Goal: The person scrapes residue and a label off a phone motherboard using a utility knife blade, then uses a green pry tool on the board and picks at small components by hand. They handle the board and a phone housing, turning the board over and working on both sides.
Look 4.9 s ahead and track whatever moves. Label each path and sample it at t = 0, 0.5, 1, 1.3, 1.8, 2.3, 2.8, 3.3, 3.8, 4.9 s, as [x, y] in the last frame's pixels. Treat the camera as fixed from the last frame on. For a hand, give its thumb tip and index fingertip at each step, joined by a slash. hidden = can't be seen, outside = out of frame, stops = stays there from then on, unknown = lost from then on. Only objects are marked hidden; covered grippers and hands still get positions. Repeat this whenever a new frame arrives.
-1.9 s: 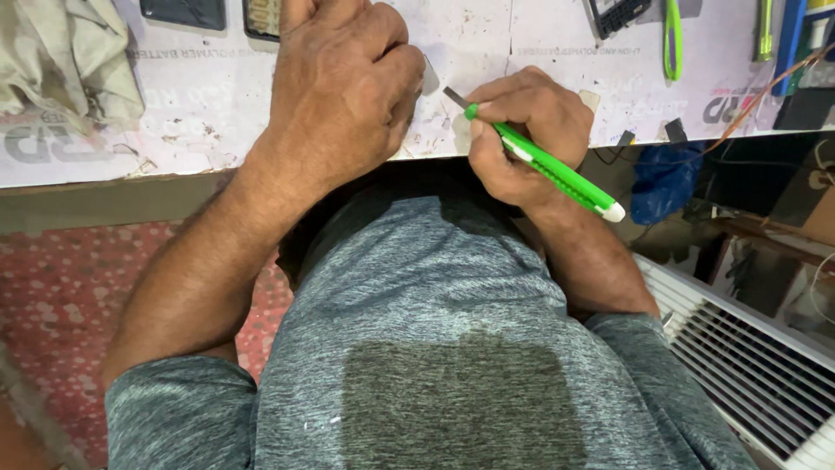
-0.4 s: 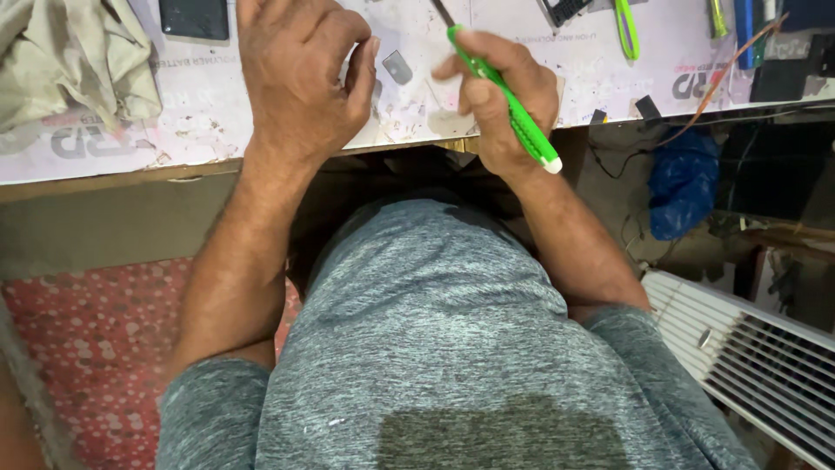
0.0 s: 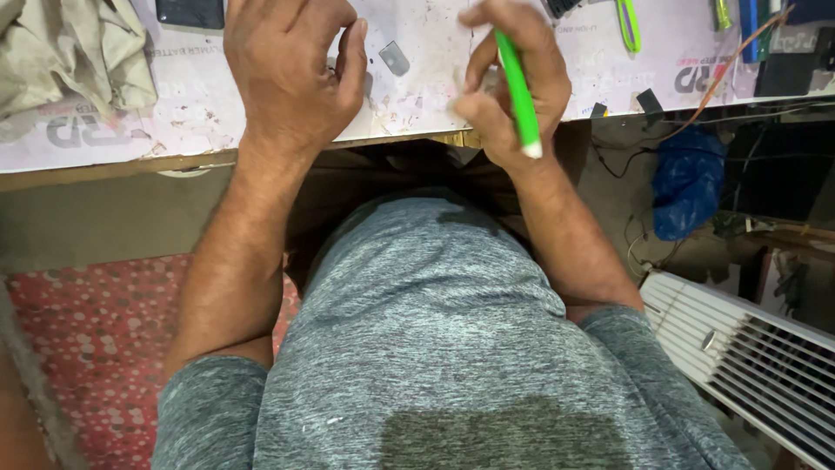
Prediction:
green utility knife: [515, 84] [538, 46] [492, 39] [504, 25] outside outside outside outside outside outside
green and purple toothbrush: [626, 16] [626, 16] [626, 16] [626, 16] [626, 16] [626, 16] [578, 40] [524, 66] [463, 96] [452, 84]
left hand: [352, 29]/[344, 34] [349, 29]/[345, 31] [350, 33]/[348, 31] [349, 34]/[342, 36] [360, 29]/[348, 32] [366, 30]/[353, 29] [363, 30]/[348, 26] [359, 58]/[346, 33] [399, 149]/[378, 68] [406, 151]/[382, 69]
right hand: [464, 100]/[489, 15] [516, 93]/outside [494, 66]/[504, 12] [501, 51]/outside [593, 15]/outside outside outside outside [472, 131]/[451, 78] [464, 117]/[439, 78]

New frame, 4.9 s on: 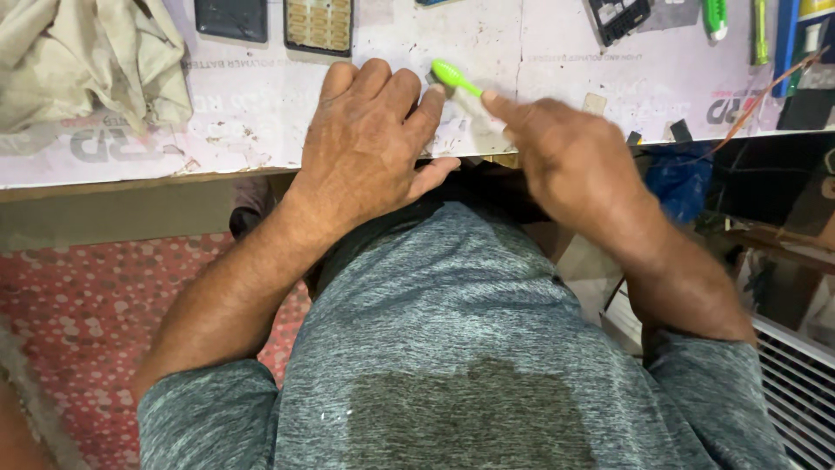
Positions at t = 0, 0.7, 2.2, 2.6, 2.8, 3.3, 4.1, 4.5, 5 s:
green and purple toothbrush: [501, 107] [497, 111] [501, 119] [501, 122] [501, 120] [499, 133] [495, 113] [493, 122] [496, 124]

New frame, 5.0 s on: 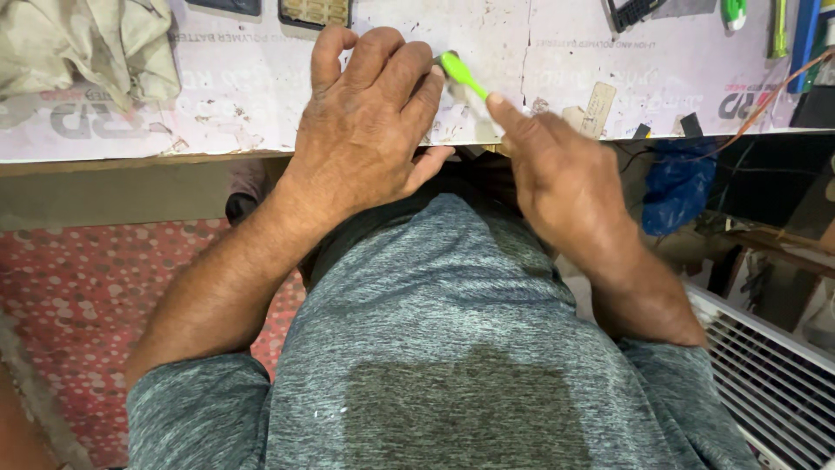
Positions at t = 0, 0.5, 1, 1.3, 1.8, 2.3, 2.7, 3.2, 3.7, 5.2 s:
green and purple toothbrush: [502, 111] [503, 105] [510, 98] [508, 95] [497, 109] [500, 102] [494, 112] [505, 108] [540, 110] hidden
small gray metal shield cover: hidden hidden [442, 65] [442, 65] hidden hidden hidden hidden hidden [398, 96]
left hand: [436, 155]/[426, 77] [437, 154]/[427, 79] [439, 156]/[427, 76] [436, 158]/[425, 79] [436, 152]/[424, 79] [436, 152]/[424, 81] [437, 153]/[424, 82] [442, 144]/[430, 95] [441, 157]/[437, 149] [382, 102]/[376, 98]
right hand: [512, 136]/[496, 91] [514, 134]/[496, 87] [518, 131]/[501, 82] [518, 130]/[501, 78] [507, 136]/[489, 89] [508, 131]/[492, 87] [510, 132]/[493, 88] [508, 129]/[490, 87] [517, 126]/[504, 83] [671, 17]/[698, 19]

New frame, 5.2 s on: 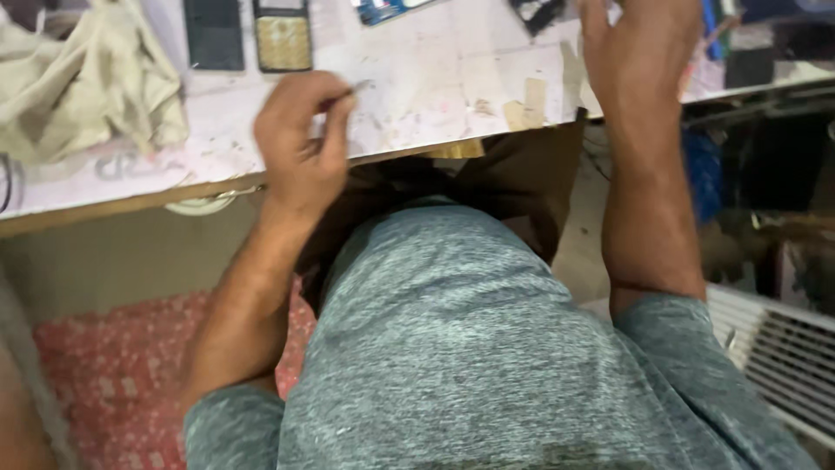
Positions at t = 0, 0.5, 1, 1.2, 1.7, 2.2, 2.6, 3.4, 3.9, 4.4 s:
small gray metal shield cover: [360, 87] [411, 88] [405, 83] [412, 79] [430, 66] outside outside outside [416, 3] [439, 23]
blue phone motherboard with white label: [391, 5] [391, 5] [391, 5] [381, 10] outside outside outside outside outside outside
left hand: [349, 94]/[342, 90] [402, 84]/[400, 64] unknown
right hand: outside [421, 86]/[416, 70] [416, 85]/[407, 73] [422, 86]/[414, 78] [441, 70]/[441, 57] [452, 5]/outside [432, 6]/outside [458, 16]/outside [420, 28]/outside [449, 27]/outside

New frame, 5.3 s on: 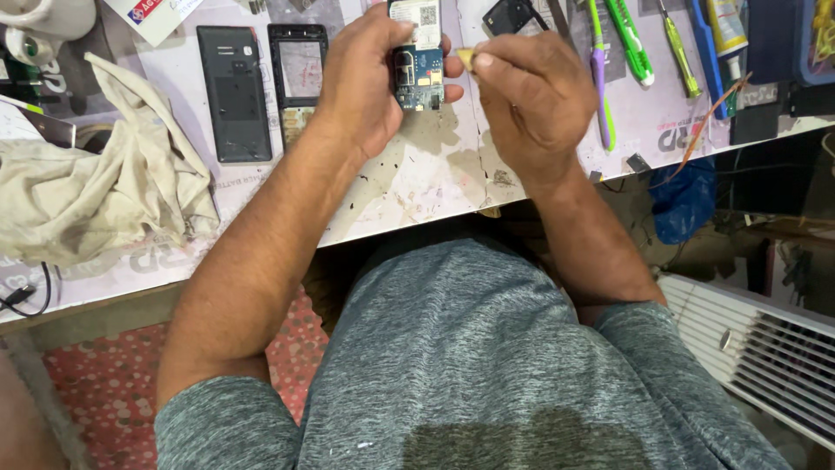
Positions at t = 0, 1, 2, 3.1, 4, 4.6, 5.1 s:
small gray metal shield cover: [467, 57] [457, 70] [459, 74] [459, 71] [453, 64] stops
blue phone motherboard with white label: [416, 35] [473, 37] [484, 29] [494, 32] [472, 14] [480, 22] [483, 25]
left hand: [399, 13]/[428, 13] [458, 88]/[491, 23] [456, 98]/outside [467, 79]/[486, 7] [451, 70]/outside [450, 80]/outside [453, 79]/outside
right hand: [475, 60]/[483, 59] [471, 66]/[479, 49] [467, 73]/[476, 55] [463, 68]/[476, 63] [453, 61]/[463, 43] [465, 70]/[461, 38] [463, 56]/outside

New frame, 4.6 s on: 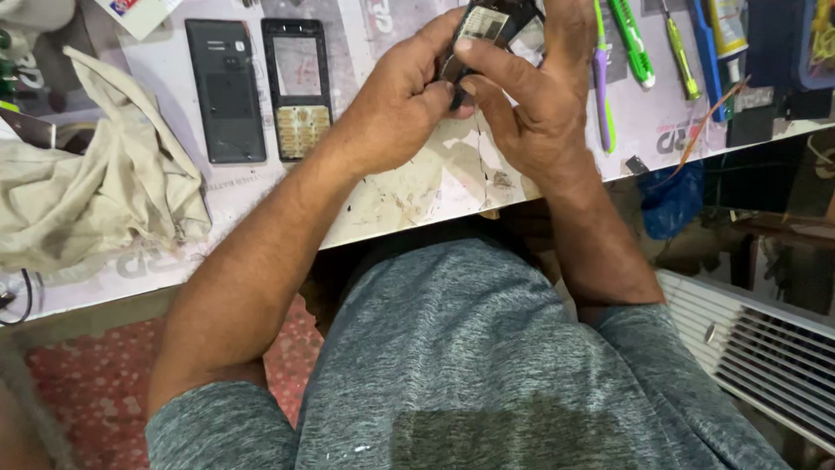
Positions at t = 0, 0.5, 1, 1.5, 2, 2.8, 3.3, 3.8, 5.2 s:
small gray metal shield cover: [451, 68] [453, 72] [437, 39] [452, 42] [466, 50] hidden hidden [455, 42] [466, 39]
blue phone motherboard with white label: [483, 29] [487, 33] [454, 8] outside outside [497, 23] [491, 30] outside [506, 10]
left hand: [451, 87]/[480, 4] [454, 87]/[481, 1] [446, 55]/outside [446, 75]/outside [456, 59]/outside [464, 58]/[464, 41] [455, 63]/[453, 57] [451, 39]/[445, 34] [465, 63]/[469, 27]
right hand: [466, 78]/[464, 48] [466, 65]/outside [462, 46]/[498, 2] [468, 43]/outside [482, 45]/outside [472, 57]/outside [472, 61]/outside [468, 47]/outside [480, 50]/[496, 13]

